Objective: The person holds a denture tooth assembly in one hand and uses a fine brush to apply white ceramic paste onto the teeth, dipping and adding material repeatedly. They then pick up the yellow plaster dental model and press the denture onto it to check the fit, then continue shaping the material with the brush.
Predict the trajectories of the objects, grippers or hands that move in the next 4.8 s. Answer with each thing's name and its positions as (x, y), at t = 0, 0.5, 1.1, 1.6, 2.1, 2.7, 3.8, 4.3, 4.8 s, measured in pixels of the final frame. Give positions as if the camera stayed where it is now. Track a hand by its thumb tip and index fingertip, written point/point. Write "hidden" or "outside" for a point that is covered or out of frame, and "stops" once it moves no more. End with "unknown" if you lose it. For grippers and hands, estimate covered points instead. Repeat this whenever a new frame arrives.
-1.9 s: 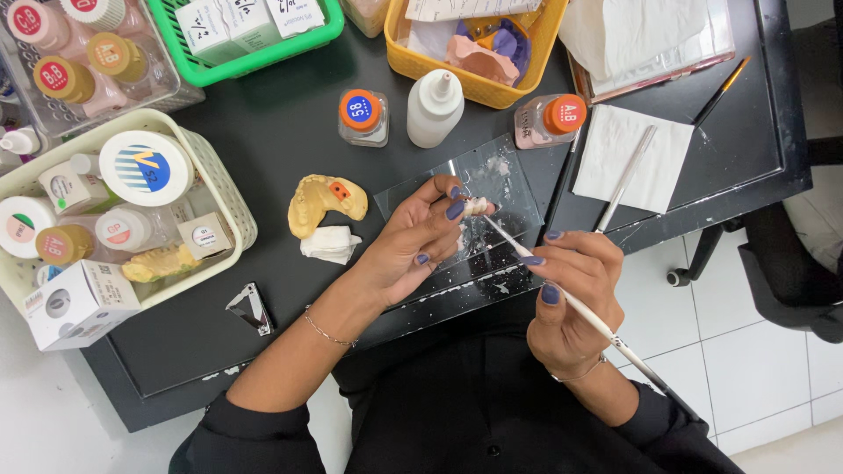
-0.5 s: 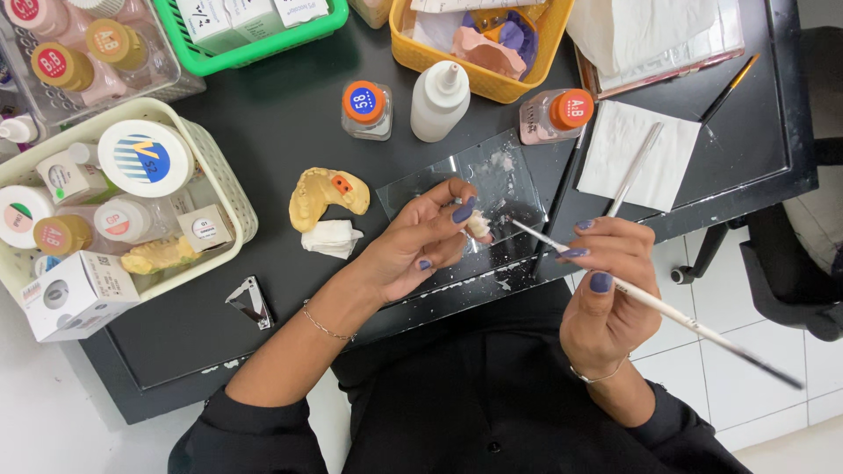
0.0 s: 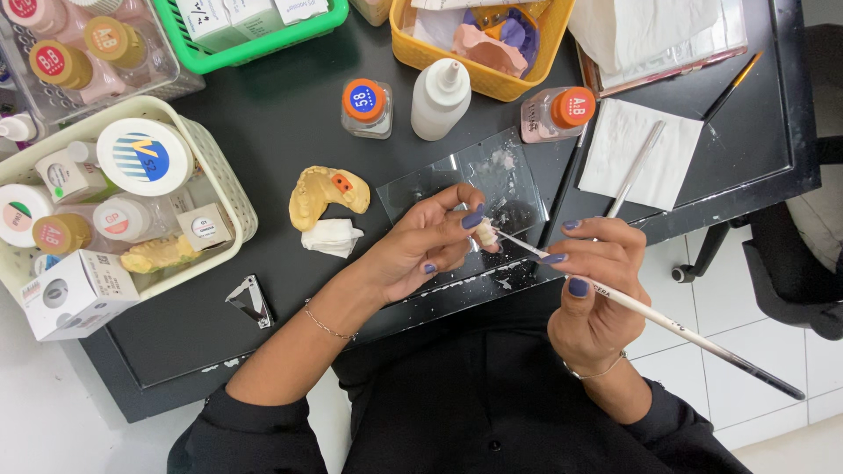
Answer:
white-handled fine brush: (648, 312) (650, 319) (651, 322) (650, 324) (650, 324) (630, 331) (651, 343) (643, 339) (649, 343)
left hand: (470, 214)/(474, 212) (472, 218)/(478, 212) (471, 217)/(476, 211) (472, 217)/(476, 212) (474, 221)/(478, 213) (478, 236)/(476, 214) stops
right hand: (573, 277)/(560, 261) (572, 280)/(559, 267) (575, 283)/(561, 269) (570, 285)/(558, 269) (575, 287)/(562, 270) (574, 291)/(569, 276) (583, 303)/(571, 289) (578, 299)/(569, 283) (581, 305)/(570, 288)

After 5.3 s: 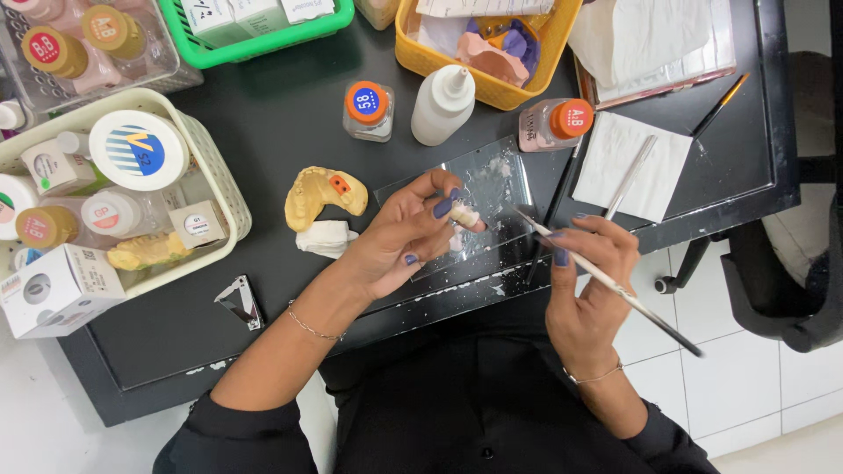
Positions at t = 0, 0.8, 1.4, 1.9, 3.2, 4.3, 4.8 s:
small denture tooth assembly: (464, 216) (465, 209) (469, 211) (482, 214) (490, 213) stops
white-handled fine brush: (609, 282) (569, 264) (651, 265) (618, 313) (562, 324) (563, 325) (579, 326)
left hand: (442, 205)/(451, 193) (442, 198)/(454, 189) (445, 201)/(453, 189) (459, 213)/(458, 205) (471, 218)/(466, 206) (475, 219)/(470, 206) (475, 222)/(473, 206)
right hand: (557, 247)/(557, 239) (536, 243)/(542, 234) (631, 245)/(633, 238) (600, 299)/(607, 285) (560, 328)/(554, 304) (564, 329)/(556, 303) (584, 332)/(574, 307)

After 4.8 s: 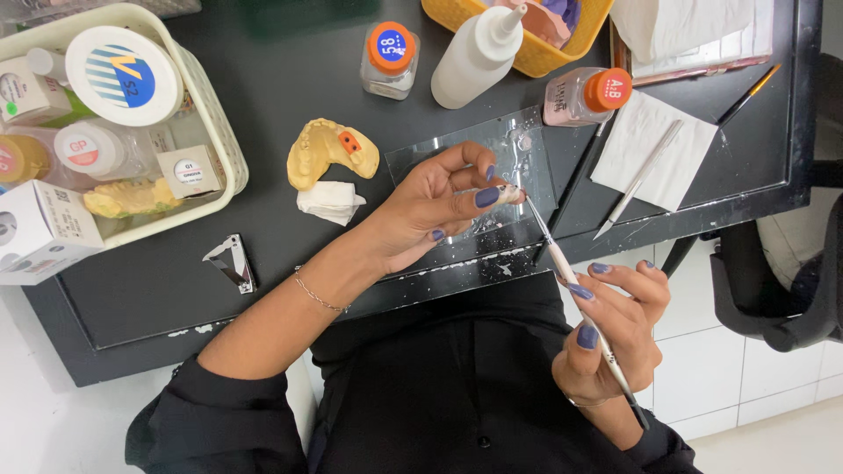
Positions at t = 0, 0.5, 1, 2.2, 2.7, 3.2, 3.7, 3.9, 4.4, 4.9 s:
white-handled fine brush: (585, 312) (617, 319) (616, 320) (612, 322) (613, 324) (613, 317) (611, 315) (609, 318) (610, 320) (626, 330)
left hand: (488, 198)/(485, 181) (490, 213)/(494, 175) (489, 217)/(494, 179) (491, 209)/(495, 183) stops
right hand: (589, 318)/(581, 293) (624, 339)/(641, 313) (623, 333)/(640, 310) (617, 336)/(624, 311) (620, 336)/(635, 313) (620, 337)/(631, 311) (620, 335)/(611, 303) (615, 335)/(627, 310) (617, 335)/(628, 310) (644, 365)/(652, 333)

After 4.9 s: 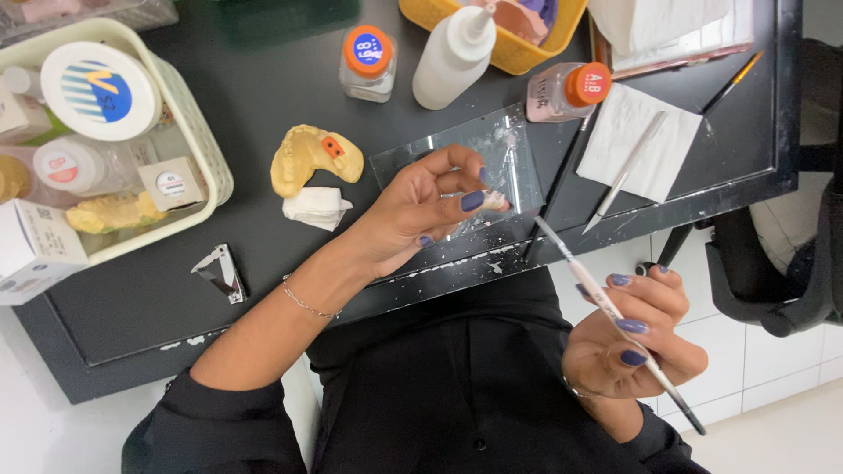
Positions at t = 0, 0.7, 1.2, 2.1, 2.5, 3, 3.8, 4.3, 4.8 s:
small denture tooth assembly: (493, 200) (444, 202) (431, 194) (466, 193) (475, 199) (488, 210) stops
white-handled fine brush: (619, 324) (650, 163) (646, 178) (581, 324) (605, 313) (622, 336) (613, 333) stops
left hand: (477, 203)/(477, 182) (431, 212)/(435, 180) (418, 208)/(423, 174) (450, 205)/(453, 174) (459, 190)/(467, 169) (469, 210)/(477, 179) stops
right hand: (638, 358)/(645, 326) (617, 182)/(631, 161) (620, 188)/(625, 173) (559, 322)/(556, 285) (568, 285)/(568, 267) (576, 304)/(564, 280) (568, 301)/(560, 279) stops

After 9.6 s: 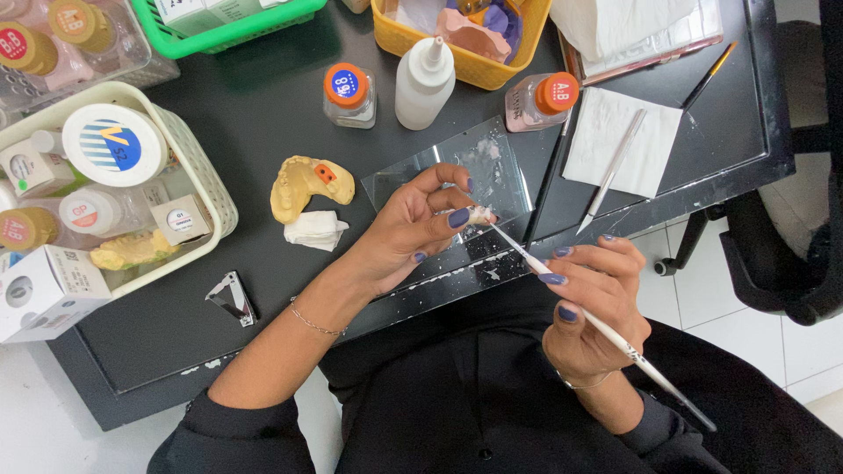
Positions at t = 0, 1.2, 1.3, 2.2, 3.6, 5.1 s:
small denture tooth assembly: (481, 215) (479, 215) (477, 215) (460, 203) (486, 309) (488, 321)
white-handled fine brush: (602, 327) (634, 323) (648, 302) (674, 258) (671, 361) (628, 387)
left hand: (463, 218)/(468, 188) (461, 218)/(465, 190) (462, 219)/(466, 187) (437, 201)/(446, 177) (470, 296)/(484, 260) (476, 310)/(468, 274)
right hand: (561, 298)/(556, 279) (592, 294)/(586, 273) (615, 275)/(611, 254) (642, 231)/(637, 224) (642, 365)/(615, 327) (609, 398)/(572, 358)

